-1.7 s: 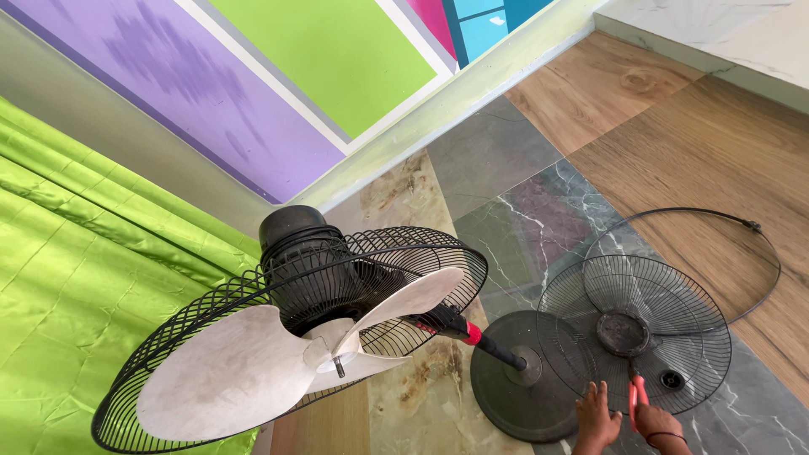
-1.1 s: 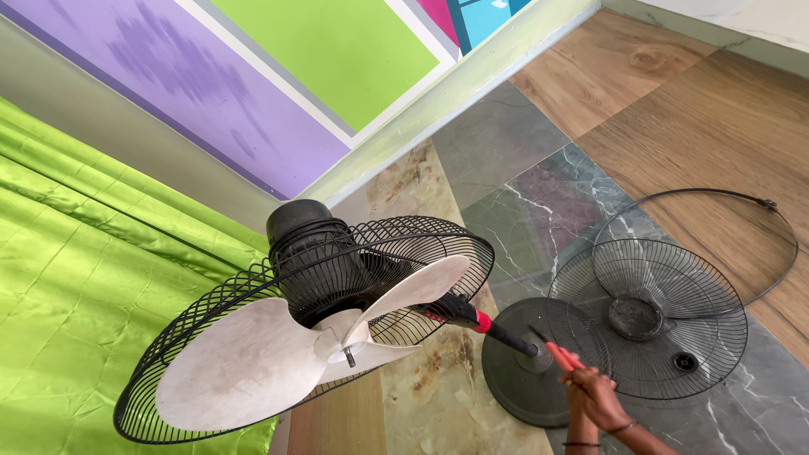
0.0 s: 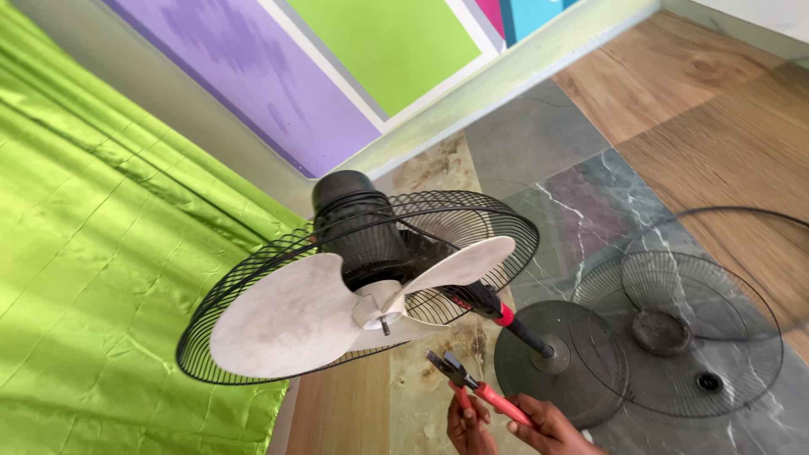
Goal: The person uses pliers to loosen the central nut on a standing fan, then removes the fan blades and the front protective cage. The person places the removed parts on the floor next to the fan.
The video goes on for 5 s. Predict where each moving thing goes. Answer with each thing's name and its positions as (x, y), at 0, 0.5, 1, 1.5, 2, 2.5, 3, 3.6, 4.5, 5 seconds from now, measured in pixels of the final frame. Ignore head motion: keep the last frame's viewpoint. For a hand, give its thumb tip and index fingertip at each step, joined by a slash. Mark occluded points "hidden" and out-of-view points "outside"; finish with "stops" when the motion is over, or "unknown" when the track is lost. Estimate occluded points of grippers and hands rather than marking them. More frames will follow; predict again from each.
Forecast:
red-handled pliers: (471, 387) (432, 365) (425, 357) (429, 356) (430, 346) (430, 342) (429, 345) (431, 345) (429, 357) (423, 360)
white three-blade fan propeller: (375, 307) (375, 307) (375, 307) (375, 307) (375, 307) (375, 307) (375, 307) (375, 307) (375, 307) (367, 323)
left hand: (468, 411)/(465, 384) (442, 405)/(433, 379) (435, 396)/(431, 371) (440, 397)/(435, 370) (452, 380)/(442, 354) (442, 378)/(439, 352) (442, 379)/(435, 354) (441, 378)/(440, 348) (411, 400)/(396, 367) (386, 343)/(358, 330)
right hand: (509, 424)/(506, 420) (467, 397)/(460, 384) (458, 388)/(451, 377) (465, 388)/(454, 376) (468, 366)/(463, 366) (468, 358)/(458, 341) (468, 363)/(458, 348) (467, 365)/(453, 347) (458, 393)/(435, 375) (448, 395)/(425, 378)

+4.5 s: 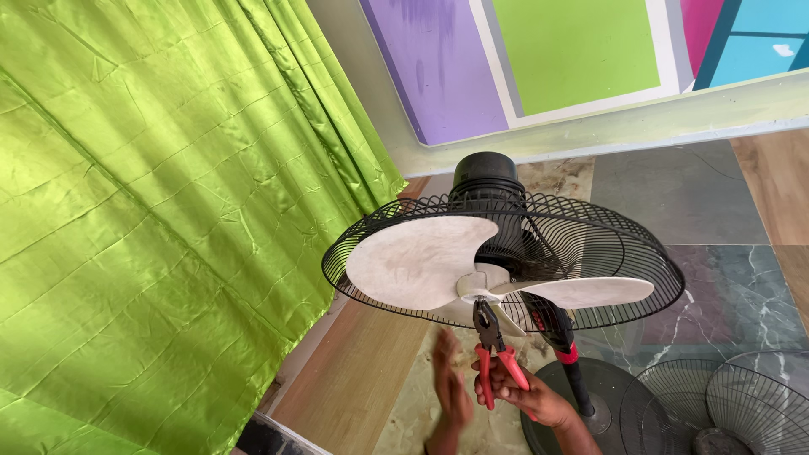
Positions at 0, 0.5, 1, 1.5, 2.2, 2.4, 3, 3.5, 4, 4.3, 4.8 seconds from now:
left hand: (460, 374)/(456, 339) (461, 313)/(441, 289) (492, 306)/(460, 272) (468, 298)/(452, 267) (465, 300)/(455, 265) (460, 293)/(444, 264) (429, 304)/(420, 300) (464, 340)/(442, 324) (428, 325)/(418, 300) (448, 343)/(445, 327) (477, 358)/(476, 353)
right hand: (503, 392)/(483, 365) (497, 389)/(476, 362) (495, 387)/(475, 363) (497, 386)/(483, 359) (513, 389)/(497, 365) (516, 386)/(501, 363) (512, 386)/(495, 357) (513, 386)/(495, 359) (511, 391)/(495, 365) stops

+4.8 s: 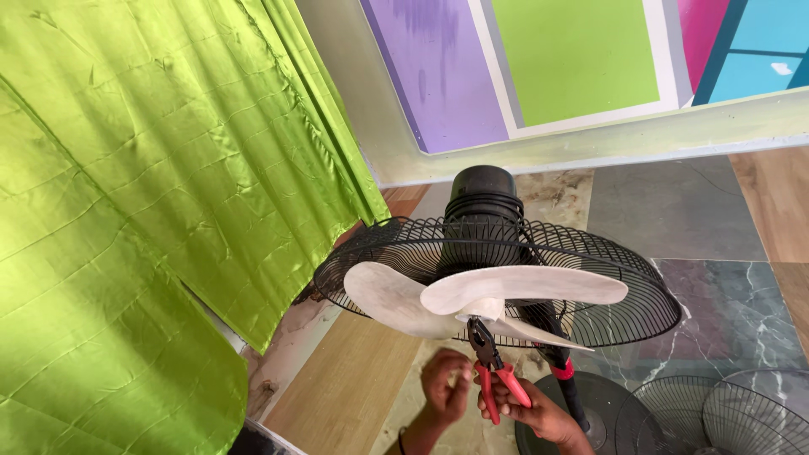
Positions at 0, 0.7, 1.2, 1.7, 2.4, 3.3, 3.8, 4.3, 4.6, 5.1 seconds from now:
red-handled pliers: (492, 363) (490, 364) (481, 360) (482, 359) (473, 362) stops
white three-blade fan propeller: (480, 308) (480, 308) (480, 308) (470, 294) (466, 297) (470, 299) (468, 295) (463, 287) (467, 295) (465, 294)
left hand: (469, 368)/(468, 363) (485, 408)/(525, 387) (482, 408)/(511, 393) (477, 403)/(511, 398) (465, 403)/(504, 395) (468, 398)/(504, 392) (461, 390)/(495, 384) (458, 389)/(494, 389) (460, 394)/(497, 392) (457, 392)/(490, 374)
right hand: (501, 409)/(483, 379) (511, 408)/(497, 375) (528, 398)/(538, 395) (534, 340)/(527, 326) (541, 334)/(530, 312) (521, 342)/(533, 337) (508, 370)/(506, 345) (508, 374)/(503, 347) (511, 362)/(514, 350) (504, 393)/(508, 377)

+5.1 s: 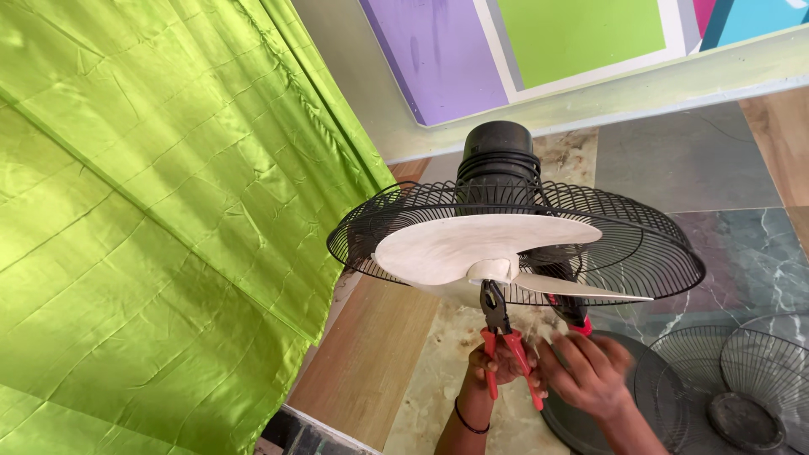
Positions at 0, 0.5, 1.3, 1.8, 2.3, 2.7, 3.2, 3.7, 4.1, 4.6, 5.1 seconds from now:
red-handled pliers: (499, 331) (509, 324) (512, 324) (514, 322) (510, 320) (513, 317) (513, 318) (516, 318) (517, 315) (521, 316) (514, 317)
white three-blade fan propeller: (492, 268) (499, 261) (502, 260) (510, 262) (502, 256) (505, 253) (507, 254) (510, 256) stops
left hand: (489, 365)/(521, 345) (501, 362)/(539, 359) (504, 361)/(543, 355) (506, 360)/(545, 355) (503, 356)/(541, 351) (506, 353)/(545, 346) (505, 356)/(541, 348) (510, 355)/(547, 350) stops
right hand: (539, 361)/(542, 345) (558, 344)/(547, 320) (554, 328)/(543, 301) (552, 316)/(554, 304) (547, 337)/(546, 314) (548, 293)/(559, 269) (547, 333)/(548, 327) (549, 299)/(549, 278) (586, 288)/(598, 266) (550, 346)/(551, 310) (535, 300)/(525, 279)

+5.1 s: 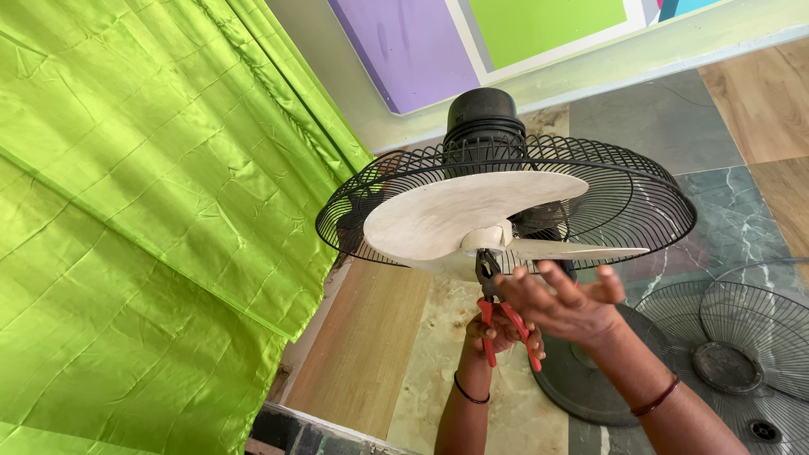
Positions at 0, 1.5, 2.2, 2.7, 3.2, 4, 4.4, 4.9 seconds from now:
left hand: (492, 335)/(529, 326) (492, 339)/(528, 331) (484, 332)/(510, 304) (488, 336)/(518, 316) (485, 332)/(517, 320) (485, 327)/(522, 319) (485, 322)/(513, 300) (489, 327)/(518, 322)
right hand: (510, 281)/(498, 261) (565, 319)/(567, 313) (528, 284)/(515, 256) (516, 286)/(504, 260) (513, 283)/(512, 265) (507, 266)/(508, 261) (532, 262)/(518, 244) (523, 262)/(524, 248)

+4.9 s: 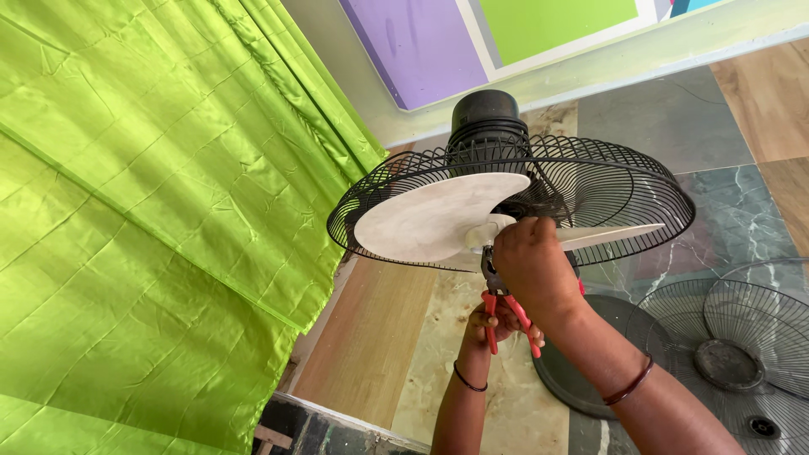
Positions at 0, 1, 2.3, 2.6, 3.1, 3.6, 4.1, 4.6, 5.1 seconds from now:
left hand: (493, 324)/(522, 319) (491, 324)/(528, 320) (493, 330)/(531, 329) (489, 324)/(518, 305) (491, 326)/(521, 303) (493, 323)/(523, 306) (504, 326)/(540, 320) (495, 329)/(531, 323) (492, 319)/(525, 307)
right hand: (527, 260)/(528, 245) (533, 256)/(522, 238) (529, 275)/(518, 257) (556, 265)/(535, 243) (545, 261)/(588, 234) (505, 234)/(528, 184) (434, 350)/(426, 327) (543, 272)/(546, 271) (562, 252)/(565, 220)

